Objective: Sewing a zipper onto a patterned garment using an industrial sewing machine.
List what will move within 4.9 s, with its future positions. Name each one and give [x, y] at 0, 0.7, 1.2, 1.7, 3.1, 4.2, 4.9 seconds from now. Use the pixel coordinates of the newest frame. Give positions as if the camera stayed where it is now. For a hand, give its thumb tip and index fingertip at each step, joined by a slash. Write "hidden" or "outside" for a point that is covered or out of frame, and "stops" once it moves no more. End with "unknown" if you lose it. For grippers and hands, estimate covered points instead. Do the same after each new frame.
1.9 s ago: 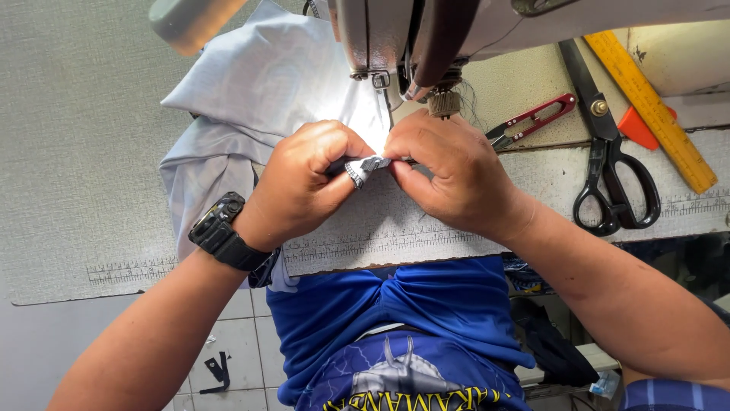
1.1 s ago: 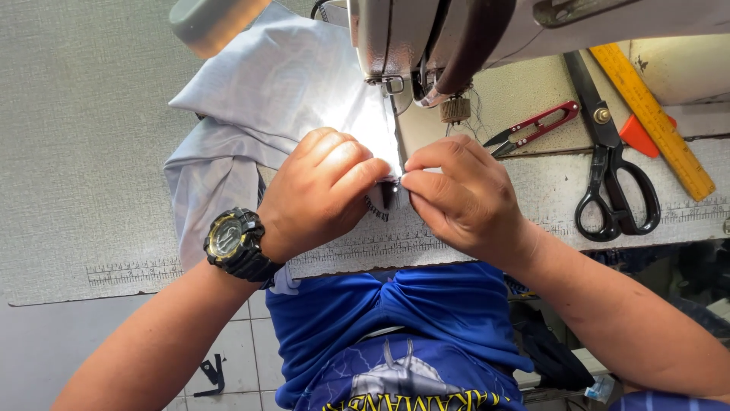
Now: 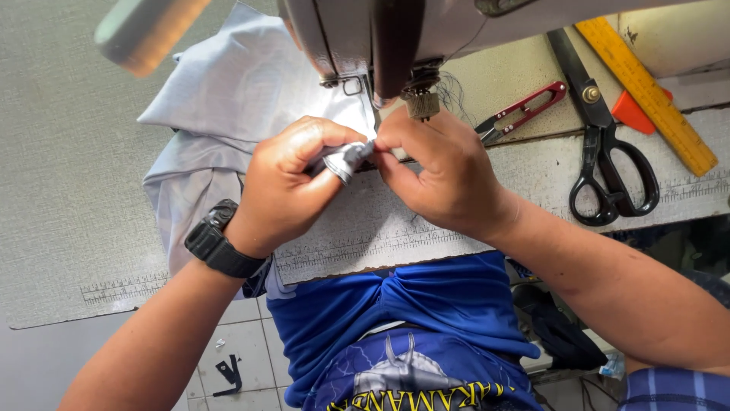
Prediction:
patterned zip-neck garment with white reverse: [251, 114] [232, 108] [234, 110] [237, 115] [256, 126] [226, 114] [204, 112]
left hand: [345, 160]/[360, 147] [330, 132]/[323, 140] [342, 144]/[341, 136] [349, 160]/[345, 159] [375, 213]/[375, 179] [352, 158]/[350, 131] [347, 131]/[339, 106]
right hand: [378, 147]/[381, 150] [360, 136]/[362, 137] [364, 142]/[365, 144] [370, 156]/[374, 156] [392, 188]/[382, 174] [386, 159]/[373, 146] [389, 135]/[364, 115]

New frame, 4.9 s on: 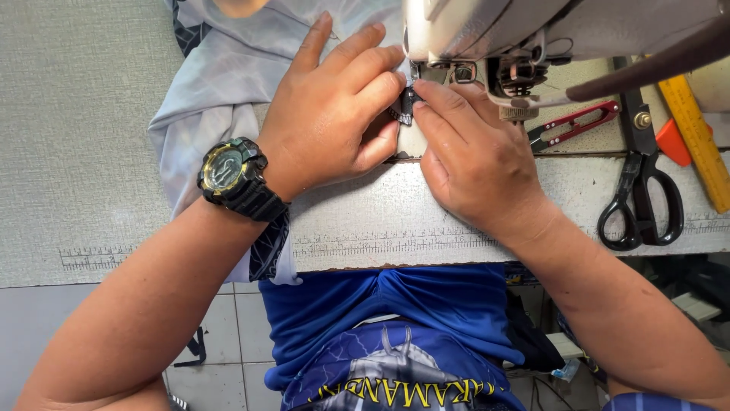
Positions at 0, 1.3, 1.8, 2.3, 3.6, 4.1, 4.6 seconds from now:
patterned zip-neck garment with white reverse: [240, 74] [218, 45] [181, 33] [46, 118] [118, 207] [199, 224] [134, 255]
red thread snips: [570, 124] [570, 124] [570, 124] [570, 124] [389, 172] [584, 152] [584, 152]
left hand: [393, 121]/[390, 92] [387, 77]/[402, 7] [363, 78]/[350, 4] [254, 93]/[196, 32] [268, 252]/[264, 238] [326, 314]/[330, 302] [280, 306]/[271, 299]
right hand: [439, 132]/[416, 106] [653, 170]/[622, 147] unknown

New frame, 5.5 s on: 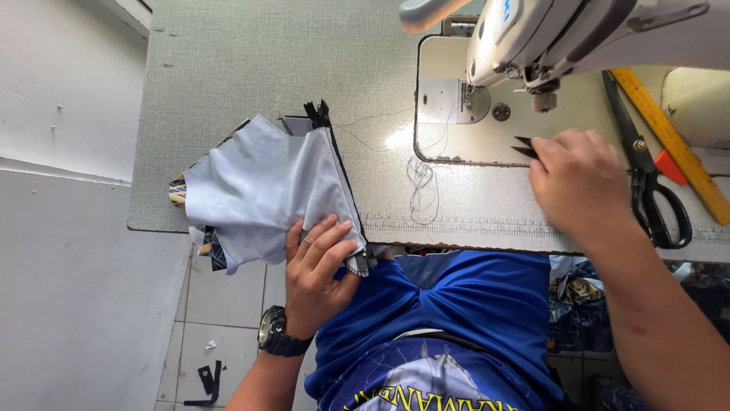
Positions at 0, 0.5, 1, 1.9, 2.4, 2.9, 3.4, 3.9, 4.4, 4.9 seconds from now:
patterned zip-neck garment with white reverse: [271, 192] [266, 187] [261, 191] [294, 203] [310, 224] [319, 250] [370, 310] [383, 409] outside [551, 335]
red thread snips: [536, 152] [384, 146] [341, 119] [600, 170] stops
left hand: [354, 257]/[356, 246] [357, 253]/[355, 243] [358, 254]/[354, 244] [402, 234]/[400, 204] [247, 283]/[237, 268] [313, 283]/[310, 300] [315, 302]/[345, 276] [286, 398]/[282, 361] outside [498, 369]/[497, 364]
right hand: [540, 161]/[540, 144] [386, 154]/[379, 134] [359, 120]/[354, 125] [414, 242]/[413, 206] [407, 240]/[409, 210] [398, 299]/[406, 264] [392, 385]/[377, 376] outside [435, 401]/[428, 370] [613, 307]/[628, 263]

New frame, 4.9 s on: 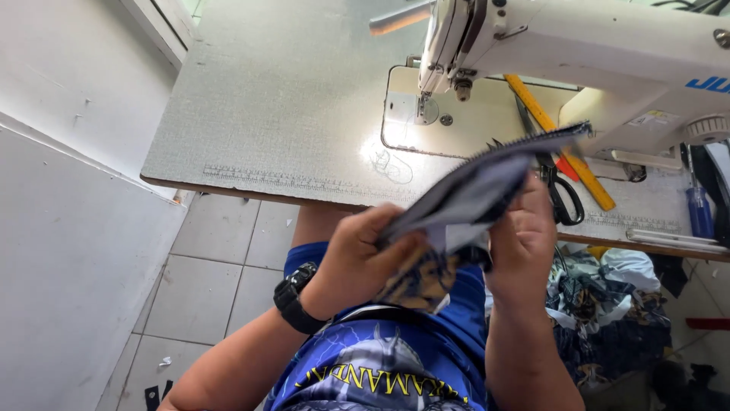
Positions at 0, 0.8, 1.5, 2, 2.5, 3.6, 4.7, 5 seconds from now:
patterned zip-neck garment with white reverse: [456, 223] [422, 205] [436, 222] [433, 219] [420, 229] [410, 279] [415, 247] [415, 247]
left hand: [418, 238]/[417, 232] [447, 235]/[451, 224] [425, 292]/[422, 241] [413, 279]/[413, 265] [395, 258]/[392, 258] [400, 264]/[405, 272] [411, 276]/[410, 286] [409, 285]/[408, 293]
right hand: [497, 207]/[508, 182] [476, 215]/[454, 230] [426, 239]/[419, 241] [435, 235]/[424, 221] [422, 252]/[429, 252] [410, 308]/[417, 315] [417, 286]/[414, 300] [422, 297]/[408, 292]

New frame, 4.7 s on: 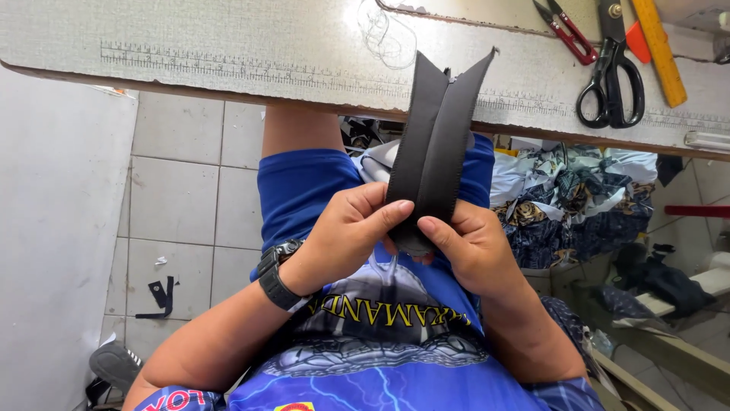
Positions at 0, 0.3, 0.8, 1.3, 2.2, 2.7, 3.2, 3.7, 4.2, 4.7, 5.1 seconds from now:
patterned zip-neck garment with white reverse: [424, 166] [425, 168] [419, 169] [423, 165] [404, 155] [342, 335] [78, 90] [308, 10] [329, 50] [300, 49] [288, 0]
left hand: [418, 208]/[416, 220] [416, 223]/[414, 232] [410, 228]/[406, 234] [408, 223]/[411, 224] [393, 218]/[393, 212] outside/[327, 351] outside [298, 100]/[305, 103] [269, 59]/[230, 44] [288, 24]/outside [296, 33]/outside
right hand: [424, 217]/[419, 233] [431, 232]/[413, 226] [423, 237]/[411, 221] [427, 231]/[417, 221] [403, 220]/[398, 226] [395, 198]/[455, 112] [270, 199]/[275, 217] [341, 102]/[350, 134] [494, 60]/[472, 84] [359, 26]/[366, 10] [312, 62]/outside

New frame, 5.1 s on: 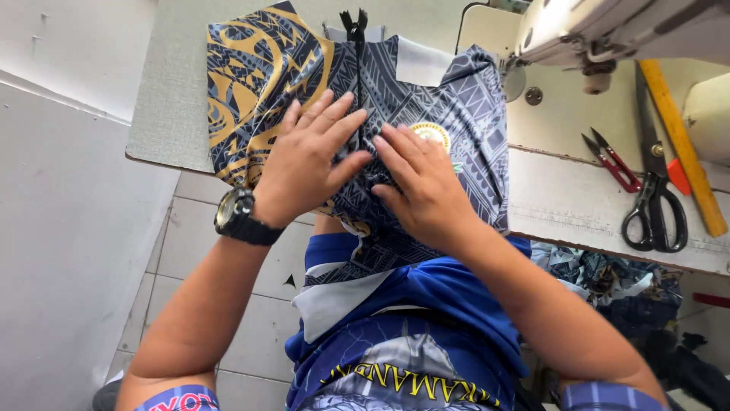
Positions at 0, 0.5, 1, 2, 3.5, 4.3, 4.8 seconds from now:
patterned zip-neck garment with white reverse: [365, 137] [364, 131] [368, 128] [357, 113] stops
left hand: [367, 159]/[362, 112] [376, 200]/[369, 107] [376, 188]/[366, 107] [355, 175]/[374, 169] [358, 164]/[360, 169] [358, 165]/[362, 169] [352, 170]/[358, 174]
right hand: [380, 187]/[384, 140] [377, 217]/[376, 142] [385, 227]/[381, 147] [393, 197]/[388, 135] [392, 186]/[384, 177] [391, 189]/[385, 172] [401, 191]/[390, 173]

